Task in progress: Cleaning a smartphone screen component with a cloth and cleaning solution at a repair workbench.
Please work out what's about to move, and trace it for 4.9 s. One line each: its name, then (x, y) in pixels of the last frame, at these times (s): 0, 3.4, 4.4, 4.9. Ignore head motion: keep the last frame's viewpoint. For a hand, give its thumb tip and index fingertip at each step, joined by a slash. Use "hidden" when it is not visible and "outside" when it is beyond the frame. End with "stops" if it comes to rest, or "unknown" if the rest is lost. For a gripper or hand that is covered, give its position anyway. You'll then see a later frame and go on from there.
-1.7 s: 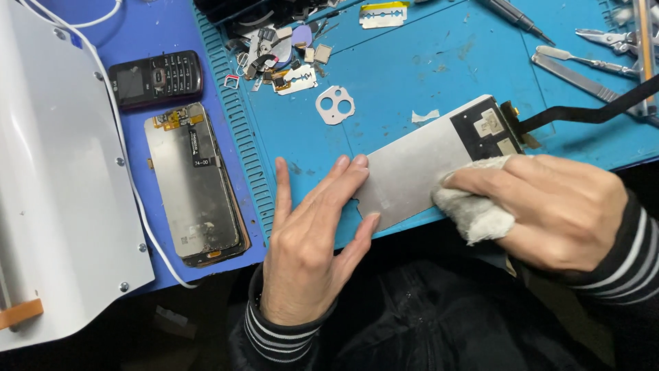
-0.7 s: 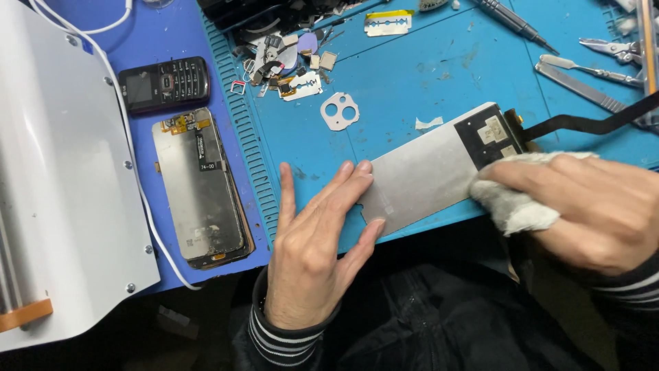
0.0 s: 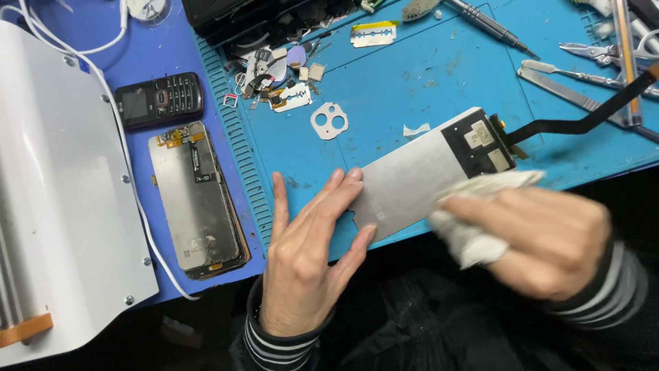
grey-white cleaning cloth: (472, 218) (223, 240) (247, 278) (307, 298)
left hand: (371, 231)/(355, 183) (127, 290)/(205, 159) (227, 298)/(200, 225) (286, 294)/(274, 247)
right hand: (469, 249)/(467, 212) (543, 332)/(436, 180) unknown

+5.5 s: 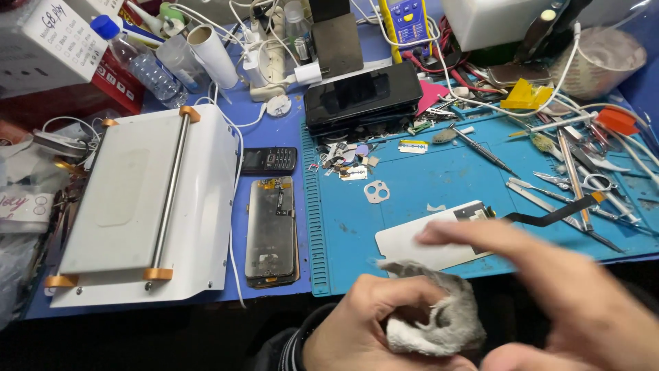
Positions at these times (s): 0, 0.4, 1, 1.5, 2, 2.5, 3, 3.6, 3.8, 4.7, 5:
grey-white cleaning cloth: (438, 314) (438, 292) (447, 287) (474, 295) (473, 298) (475, 294) (507, 311) (557, 280) (528, 269) (523, 263) (516, 252)
left hand: outside/(448, 329) (446, 291)/(429, 233) (435, 254)/(424, 226) (409, 253)/(414, 224) (436, 265)/(441, 253) (456, 283)/(456, 275) (481, 324)/(479, 300) (477, 285)/(482, 258) (485, 283)/(491, 256) (478, 276)/(492, 253) (481, 278)/(491, 253)
right hand: (491, 335)/(465, 203) (449, 316)/(434, 282) (462, 304)/(449, 280) (501, 269)/(473, 255) (484, 274)/(469, 256) (475, 299)/(453, 275) (480, 301)/(481, 274) (563, 301)/(551, 274) (547, 297)/(531, 274) (527, 280)/(524, 268) (522, 276)/(513, 256)

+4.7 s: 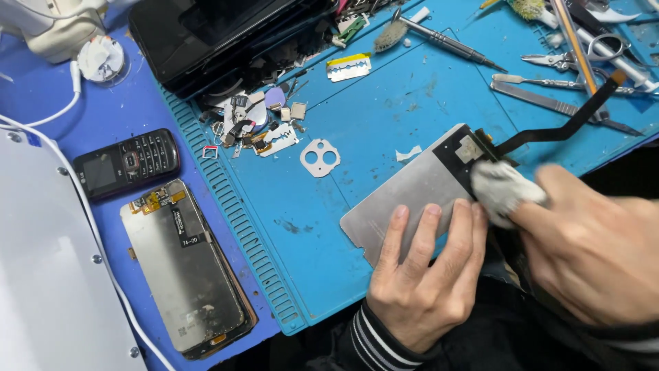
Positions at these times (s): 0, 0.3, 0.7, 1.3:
grey-white cleaning cloth: (505, 191) (496, 181) (509, 186) (518, 184)
right hand: (514, 211)/(507, 196) (510, 210)/(493, 186) (511, 215)/(491, 185) (510, 202)/(490, 177)

